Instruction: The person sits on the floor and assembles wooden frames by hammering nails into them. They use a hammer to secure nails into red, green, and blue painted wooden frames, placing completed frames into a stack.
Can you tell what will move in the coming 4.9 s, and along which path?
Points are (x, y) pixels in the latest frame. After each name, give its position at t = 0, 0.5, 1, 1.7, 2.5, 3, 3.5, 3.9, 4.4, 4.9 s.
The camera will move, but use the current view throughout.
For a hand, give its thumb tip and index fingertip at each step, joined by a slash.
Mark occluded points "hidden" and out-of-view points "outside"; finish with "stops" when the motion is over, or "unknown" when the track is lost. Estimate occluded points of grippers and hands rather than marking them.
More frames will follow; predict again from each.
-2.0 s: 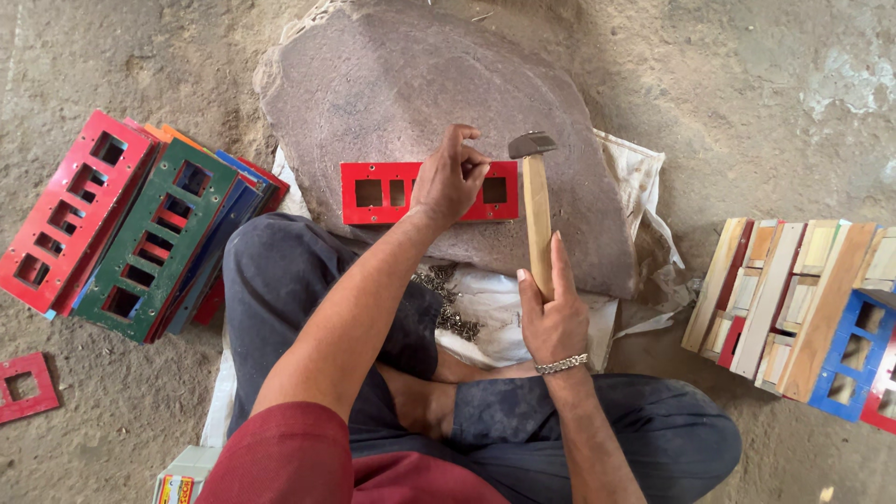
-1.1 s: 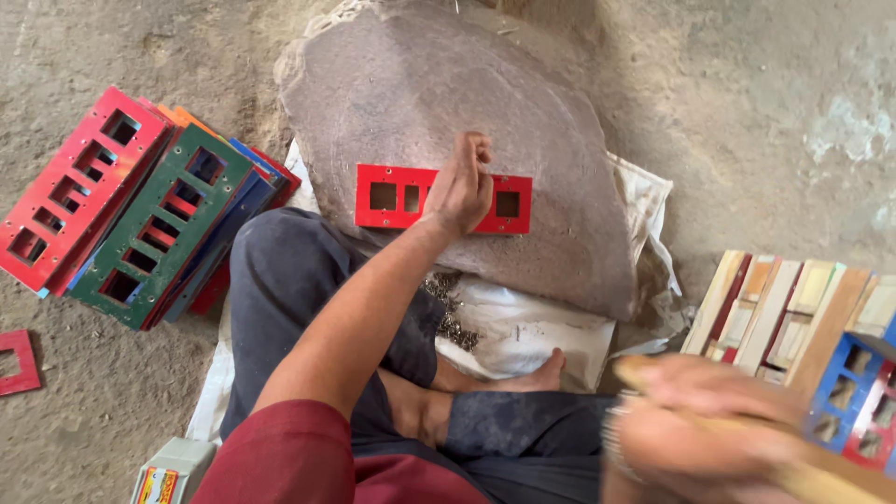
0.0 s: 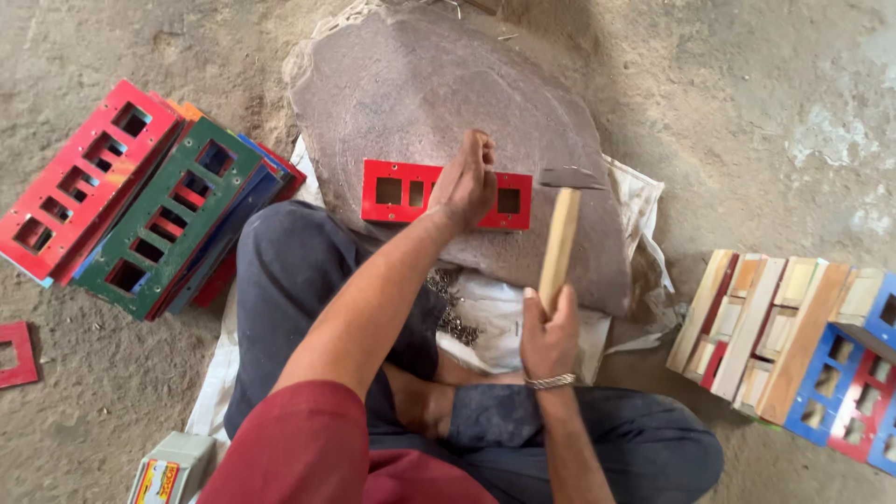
hammer with wooden handle: (561, 235) (603, 286) (601, 288) (602, 285) (600, 287) (630, 267) (523, 242) (509, 221) (518, 213) (508, 221)
wooden box with red cutout panel: (445, 195) (447, 193) (516, 201) stops
left hand: (489, 169)/(489, 142) (384, 220)/(409, 132) (466, 291)/(481, 260) (471, 291)/(469, 284) (456, 158)/(459, 153) (464, 168)/(467, 163) (468, 170)/(473, 167) (471, 168)/(464, 152) stops
right hand: (529, 288)/(546, 289) (581, 298)/(578, 305) (584, 293)/(579, 303) (583, 292)/(580, 302) (581, 296)/(577, 298) (576, 305)/(584, 299) (509, 301)/(544, 264) (501, 280)/(531, 236) (502, 276)/(535, 231) (497, 281)/(527, 238)

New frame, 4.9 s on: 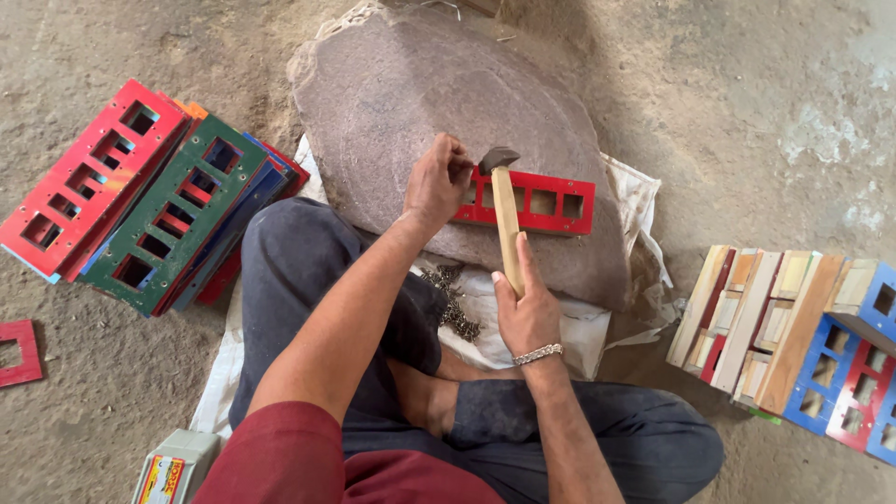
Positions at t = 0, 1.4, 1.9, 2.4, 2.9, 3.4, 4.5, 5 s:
hammer with wooden handle: (507, 217) (622, 206) (595, 230) (593, 293) (571, 283) (592, 256) (548, 255) (551, 258)
wooden box with red cutout panel: (514, 199) (514, 199) (514, 199) (508, 212) (642, 226) outside (866, 362) (866, 362)
left hand: (469, 167)/(460, 150) (450, 164)/(453, 149) (459, 168)/(460, 148) (462, 245)/(481, 198) (576, 258)/(611, 207) (817, 402)/(879, 373) outside outside
right hand: (496, 276)/(526, 233) (538, 269)/(569, 258) (553, 287)/(578, 279) (572, 293)/(565, 300) (554, 279)/(546, 281) (564, 273)/(555, 269) (523, 264)/(515, 268) unknown

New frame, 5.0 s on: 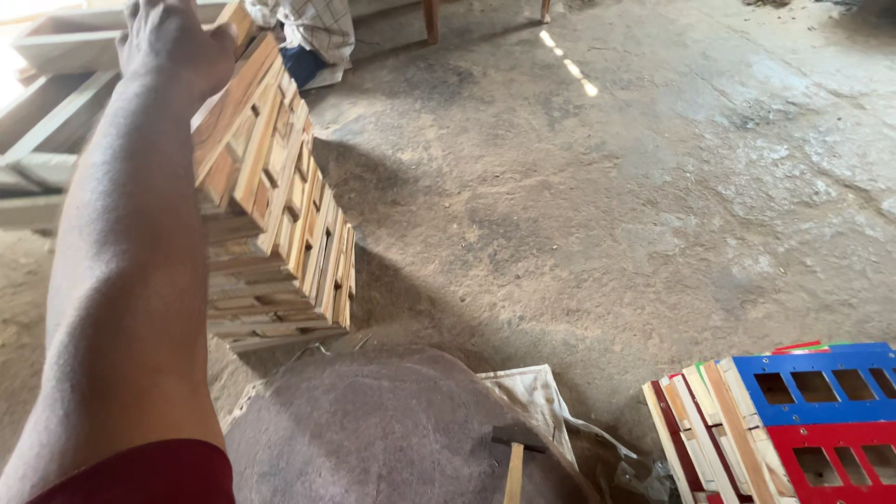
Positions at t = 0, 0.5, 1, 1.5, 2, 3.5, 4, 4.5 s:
hammer with wooden handle: (521, 495) (521, 502) outside outside outside outside (473, 489) outside
plain open wooden box: (126, 35) (120, 3) outside outside (346, 444) (345, 468) (328, 446) (365, 492)
left hand: (226, 33)/outside (206, 45)/(180, 14) outside (337, 488)/(300, 479) (309, 412)/(296, 389) (337, 425)/(335, 385) (273, 428)/(275, 386) (326, 497)/(289, 476)

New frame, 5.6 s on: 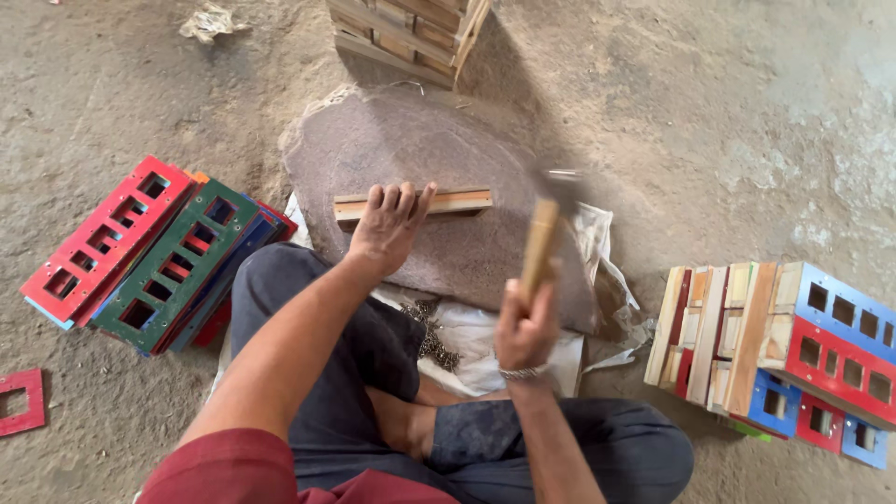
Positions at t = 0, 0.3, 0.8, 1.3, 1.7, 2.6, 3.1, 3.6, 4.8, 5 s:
hammer with wooden handle: (540, 241) (535, 264) (532, 314) (517, 255) (498, 244) (541, 292) (527, 288) (530, 295) (522, 308) (522, 308)
plain open wooden box: (413, 204) (414, 205) (481, 176) (451, 194) (453, 187) (427, 229) (421, 226) (421, 226) (420, 239) (420, 239)
green cutout panel: (178, 263) (178, 263) (178, 263) (178, 263) (178, 263) (178, 263) (180, 250) (373, 186) (417, 228) (416, 226)
left hand: (397, 227)/(431, 183) (406, 228)/(430, 180) (452, 192)/(444, 166) (440, 199)/(422, 168) (442, 196)/(422, 172) (426, 219)/(413, 176) (209, 282)/(183, 277) (363, 227)/(353, 211) (360, 261)/(358, 182) (349, 243)/(366, 194)
right hand: (514, 285)/(547, 267) (511, 314)/(543, 293) (513, 332)/(520, 322) (503, 326)/(547, 285) (493, 310)/(533, 271) (528, 304)/(532, 316) (509, 309)/(518, 308) (509, 329)/(525, 319) (481, 281)/(494, 211) (487, 273)/(482, 205)

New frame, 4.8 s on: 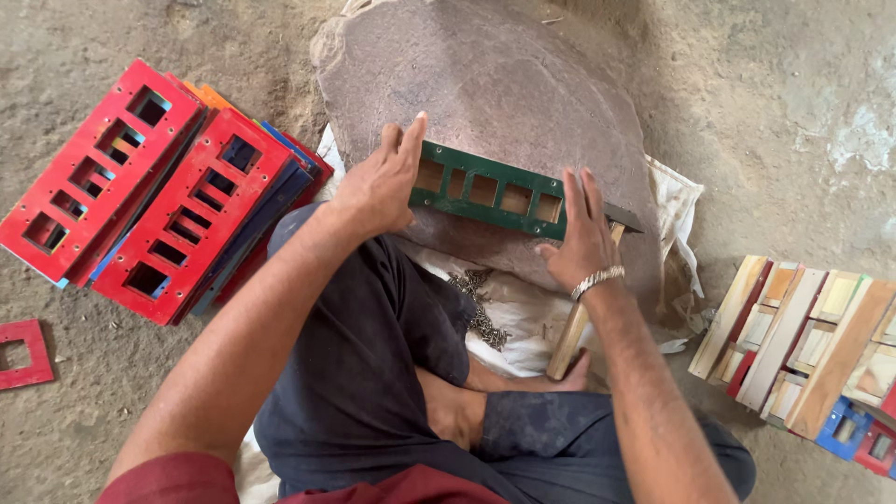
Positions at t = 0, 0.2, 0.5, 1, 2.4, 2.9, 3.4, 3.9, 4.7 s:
hammer with wooden handle: (588, 294) (588, 294) (588, 294) (588, 294) (582, 269) (584, 273) (580, 272) (603, 284) (586, 245)
left hand: (405, 215)/(412, 116) (394, 193)/(419, 131) (401, 196)/(415, 120) (424, 207)/(409, 170) (485, 306)/(482, 301) (526, 196)/(525, 190) (536, 175)/(539, 166) (537, 184)/(544, 175) (541, 177)/(551, 169)
right hand: (540, 250)/(573, 172) (549, 242)/(558, 161) (544, 242)/(568, 154) (520, 240)/(591, 178) (532, 305)/(580, 275) (531, 309)/(584, 279) (536, 309)/(573, 288) (591, 293)/(580, 273) (558, 296)/(596, 259)

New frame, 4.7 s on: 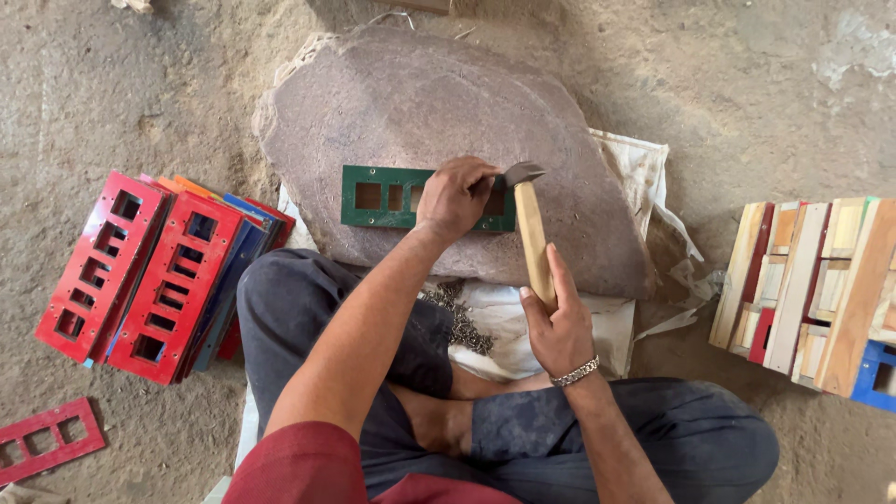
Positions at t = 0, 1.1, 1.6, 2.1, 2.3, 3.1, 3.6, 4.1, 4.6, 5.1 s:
hammer with wooden handle: (532, 235) (533, 224) (553, 208) (541, 220) (601, 214) (602, 265) (612, 268) (599, 274) stops
plain open wooden box: (427, 204) (427, 204) (427, 204) (427, 204) (427, 204) (431, 207) (471, 205) stops
green cutout panel: (427, 197) (427, 197) (427, 197) (427, 197) (427, 197) (430, 195) (470, 193) stops
left hand: (490, 179)/(497, 168) (489, 178)/(480, 144) (478, 179)/(472, 139) (473, 177)/(472, 145) (474, 180)/(472, 148) (394, 224)/(397, 140) (406, 229)/(432, 141) (478, 324)/(482, 317) (479, 308)/(484, 305) (413, 166)/(415, 159)
right hand: (525, 291)/(556, 246) (524, 282)/(549, 235) (544, 277)/(579, 226) (528, 273)/(562, 235) (545, 279)/(592, 248) (579, 287)/(599, 258) (592, 278)/(602, 261) (581, 280)/(592, 260) (578, 273)/(583, 261) (579, 282)/(591, 260)

